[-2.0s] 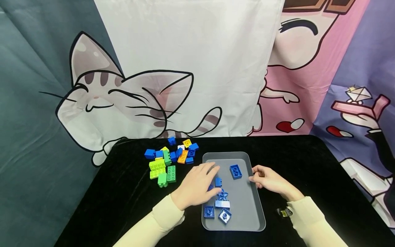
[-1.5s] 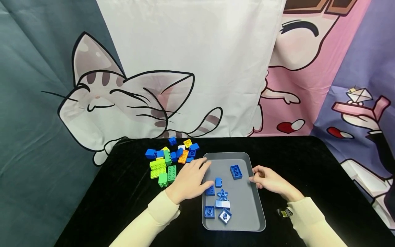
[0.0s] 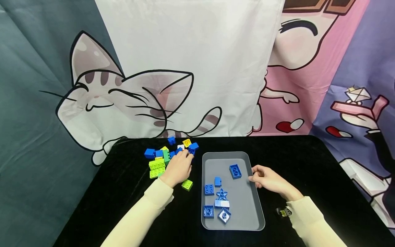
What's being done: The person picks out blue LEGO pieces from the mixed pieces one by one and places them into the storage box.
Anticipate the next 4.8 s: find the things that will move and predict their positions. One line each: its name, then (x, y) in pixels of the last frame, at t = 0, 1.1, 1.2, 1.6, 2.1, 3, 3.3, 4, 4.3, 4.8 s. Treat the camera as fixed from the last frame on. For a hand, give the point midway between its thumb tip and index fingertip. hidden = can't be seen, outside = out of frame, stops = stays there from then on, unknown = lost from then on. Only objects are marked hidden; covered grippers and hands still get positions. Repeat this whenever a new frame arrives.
small blue LEGO brick: hidden (194, 165) (196, 165) (203, 166) (210, 170) (209, 182) stops
left hand: (191, 162) (193, 165) (195, 165) (202, 165) (210, 169) (218, 175) (214, 171) (202, 156) (196, 152) (194, 153)

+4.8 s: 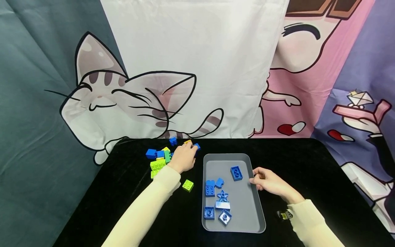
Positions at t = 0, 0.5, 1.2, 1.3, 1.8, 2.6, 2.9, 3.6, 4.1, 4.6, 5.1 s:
square blue LEGO brick: hidden (195, 157) (201, 162) (204, 164) (217, 178) (221, 187) stops
left hand: (195, 154) (194, 155) (201, 161) (204, 163) (218, 178) (226, 187) (221, 182) (211, 165) (201, 150) (197, 148) (197, 149)

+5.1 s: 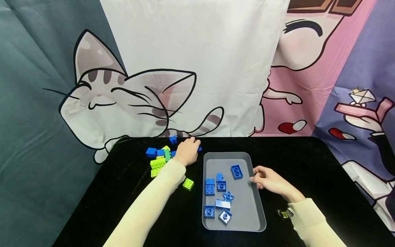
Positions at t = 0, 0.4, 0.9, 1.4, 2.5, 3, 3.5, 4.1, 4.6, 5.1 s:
blue LEGO brick: (199, 149) (200, 151) (199, 153) (202, 158) (213, 173) (211, 168) stops
left hand: (197, 148) (198, 151) (198, 154) (201, 158) (216, 171) (216, 172) (209, 167) (193, 158) (183, 154) (178, 154)

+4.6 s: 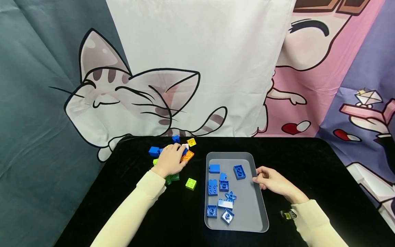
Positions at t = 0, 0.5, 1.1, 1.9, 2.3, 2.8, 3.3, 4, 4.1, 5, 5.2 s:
square blue LEGO brick: hidden (180, 156) (181, 154) (197, 162) (206, 168) (215, 173) (214, 176) stops
left hand: (186, 154) (181, 154) (180, 153) (197, 162) (207, 169) (215, 173) (222, 173) (207, 161) (203, 158) (188, 149) (187, 149)

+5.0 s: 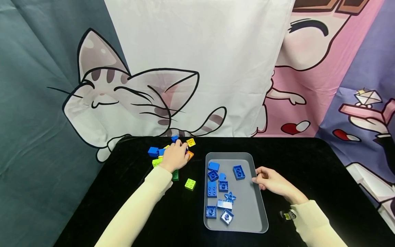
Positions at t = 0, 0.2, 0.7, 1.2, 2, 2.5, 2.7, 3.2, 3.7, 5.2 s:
tall blue LEGO brick: (186, 150) (187, 150) (187, 149) (195, 151) (223, 161) (232, 168) (233, 169) (230, 175) stops
left hand: (187, 150) (187, 149) (186, 149) (196, 150) (223, 160) (232, 166) (234, 167) (239, 170) (224, 161) (178, 142)

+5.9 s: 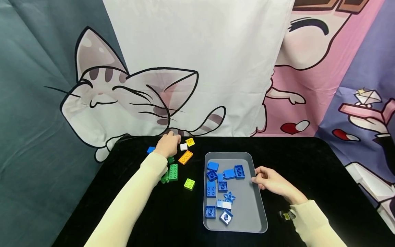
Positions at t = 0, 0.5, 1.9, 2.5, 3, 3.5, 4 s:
chunky blue LEGO brick: hidden (186, 139) (241, 187) stops
left hand: (176, 146) (187, 147) (242, 193) (221, 175) (191, 159) (162, 150) (149, 152)

